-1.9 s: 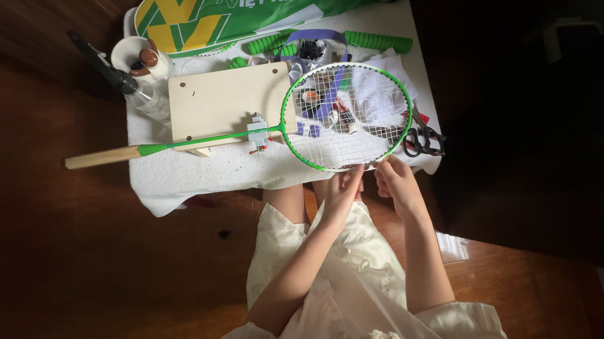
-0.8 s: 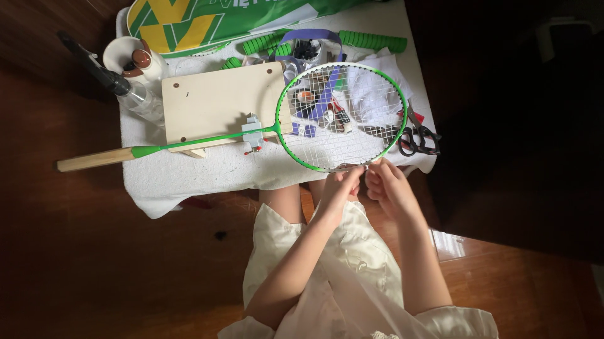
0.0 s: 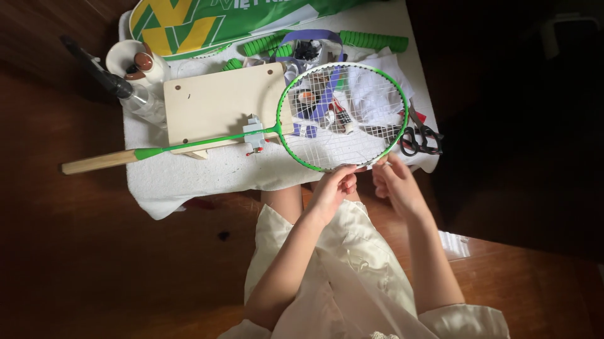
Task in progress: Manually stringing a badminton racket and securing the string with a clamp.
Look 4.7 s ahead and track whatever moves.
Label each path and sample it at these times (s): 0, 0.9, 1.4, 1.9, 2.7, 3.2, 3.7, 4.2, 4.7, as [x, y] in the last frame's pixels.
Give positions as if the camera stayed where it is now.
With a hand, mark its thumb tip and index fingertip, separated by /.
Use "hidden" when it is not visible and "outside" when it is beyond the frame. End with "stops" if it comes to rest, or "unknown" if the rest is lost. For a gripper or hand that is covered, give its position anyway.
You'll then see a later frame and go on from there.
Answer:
white racket string: [371, 167] [369, 167] [365, 168] [370, 179] [370, 170] [370, 170] [370, 170] [273, 107] [212, 197]
left hand: [352, 165]/[358, 171] [351, 163]/[357, 170] [351, 165]/[363, 170] [355, 184]/[366, 192] [274, 99]/[264, 97] [275, 104]/[268, 100] [287, 122]/[283, 116] [262, 103]/[261, 100] [207, 208]/[207, 203]
right hand: [378, 164]/[379, 167] [379, 163]/[379, 165] [392, 152]/[387, 164] [574, 205]/[564, 216] [371, 98]/[373, 95] [323, 175]/[311, 179] [269, 234]/[254, 214] [310, 215]/[298, 205] [365, 217]/[355, 208]

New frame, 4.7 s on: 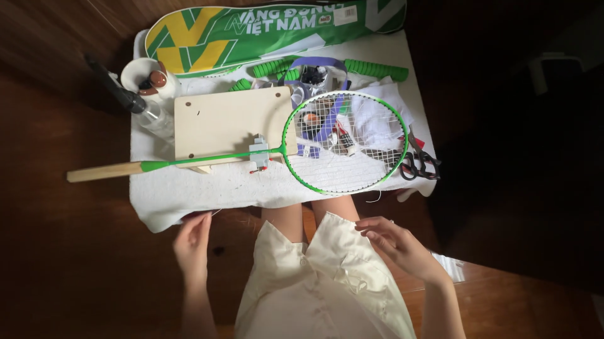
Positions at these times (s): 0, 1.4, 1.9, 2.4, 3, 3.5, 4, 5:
green and white badminton racket: [321, 146] [321, 146] [321, 146] [321, 146] [321, 146] [320, 135] stops
white racket string: [217, 211] [291, 169] [232, 195] [377, 199] [397, 158] [398, 151] [402, 149] [442, 136]
left hand: [211, 221]/[211, 216] [293, 177]/[286, 174] [216, 206]/[212, 203] [215, 235]/[204, 231] [277, 113]/[273, 110] [289, 118]/[282, 134] stops
right hand: [367, 236]/[358, 226] [352, 224]/[344, 216] [372, 225]/[364, 215] [390, 199]/[379, 191] [406, 149]/[400, 152] [402, 152]/[402, 153] [402, 150]/[401, 153] [522, 186]/[513, 185]

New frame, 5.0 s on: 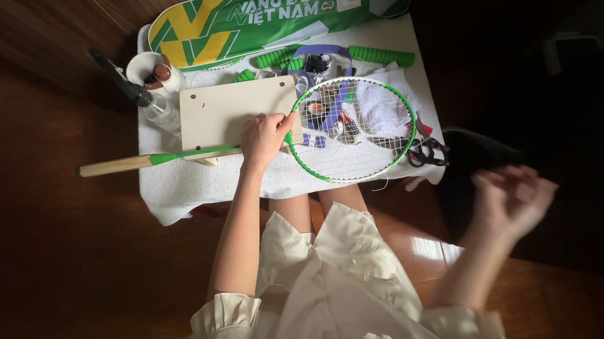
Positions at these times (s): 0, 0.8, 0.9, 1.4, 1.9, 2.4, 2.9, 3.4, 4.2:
green and white badminton racket: [327, 133] [327, 134] [326, 135] [332, 139] [332, 139] [332, 142] [330, 145] [332, 146] [333, 140]
white racket string: [453, 132] [407, 142] [418, 142] [443, 165] [390, 187] [351, 194] [386, 198] [387, 198] [385, 192]
left hand: [295, 115]/[287, 134] [296, 115]/[288, 135] [296, 116]/[288, 135] [300, 171]/[295, 168] [311, 177]/[309, 182] [308, 186]/[306, 186] [257, 207]/[270, 207] [102, 312]/[93, 302] [335, 183]/[340, 185]
right hand: [537, 181]/[527, 180] [411, 147]/[416, 141] [420, 147]/[423, 144] [459, 173]/[457, 173] [418, 174]/[410, 165] [403, 170]/[399, 165] [402, 173]/[400, 168] [405, 173]/[402, 168] [405, 165]/[398, 175]

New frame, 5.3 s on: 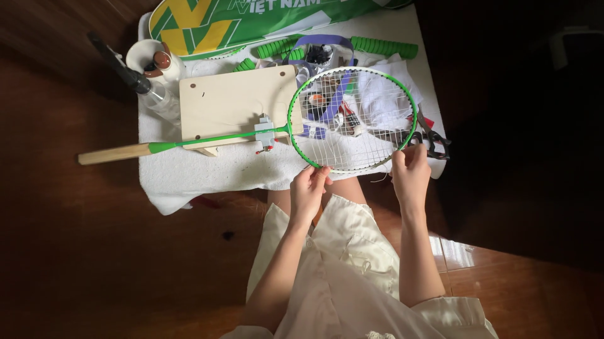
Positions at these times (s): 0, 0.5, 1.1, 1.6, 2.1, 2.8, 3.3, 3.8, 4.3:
green and white badminton racket: [327, 123] [327, 123] [327, 120] [326, 118] [326, 118] [322, 118] [321, 113] stops
white racket string: [381, 178] [380, 171] [378, 174] [397, 147] [401, 149] [376, 133] [413, 127] [449, 149] [325, 179]
left hand: [327, 168]/[331, 171] [325, 168]/[329, 171] [327, 166]/[331, 170] [330, 162]/[332, 169] [334, 186]/[325, 198] [292, 92]/[294, 90] [291, 86]/[291, 83] stops
right hand: [398, 152]/[402, 156] [399, 162]/[397, 162] [410, 159]/[400, 161] [401, 145]/[398, 151] [405, 148]/[408, 150] [384, 137]/[386, 135] [458, 107]/[415, 116] outside [404, 137]/[398, 138]

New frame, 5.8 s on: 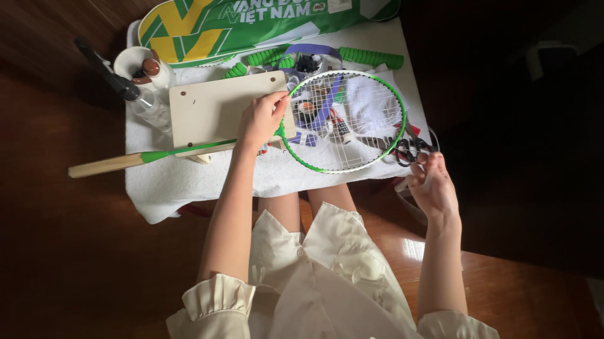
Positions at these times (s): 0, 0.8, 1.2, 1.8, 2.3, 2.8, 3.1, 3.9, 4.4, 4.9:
white racket string: [431, 139] [424, 100] [416, 85] [438, 167] [393, 155] [461, 198] [436, 196] [378, 191] [371, 189] [360, 189]
right hand: [429, 157]/[425, 158] [461, 164]/[440, 165] [409, 155]/[412, 145] [478, 178]/[464, 180] [400, 152]/[397, 151] [540, 227]/[529, 224] [461, 195]/[488, 186] [394, 159]/[397, 156] [392, 157]/[399, 154] [322, 180]/[314, 176]

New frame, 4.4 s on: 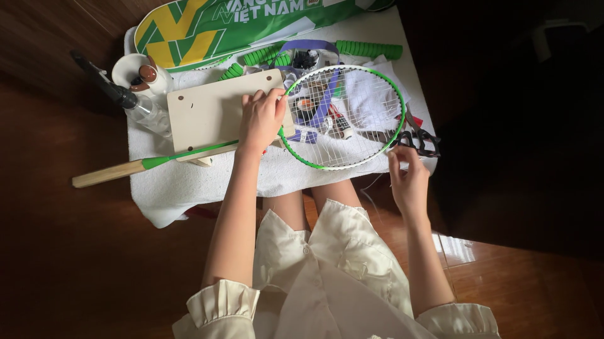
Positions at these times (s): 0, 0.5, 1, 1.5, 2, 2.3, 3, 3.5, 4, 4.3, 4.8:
white racket string: [371, 185] [360, 185] [360, 184] [363, 182] [353, 189] [355, 185] [351, 188] [336, 159] [339, 169] [343, 169] [352, 191]
right hand: [391, 152]/[398, 148] [322, 177]/[314, 173] [322, 170]/[322, 178] [327, 165]/[329, 173] [347, 171]/[343, 165] [348, 156]/[349, 154] [337, 157]/[339, 152] [339, 157]/[336, 157] [344, 173]/[343, 168] [355, 174]/[341, 170] [343, 168]/[340, 159]

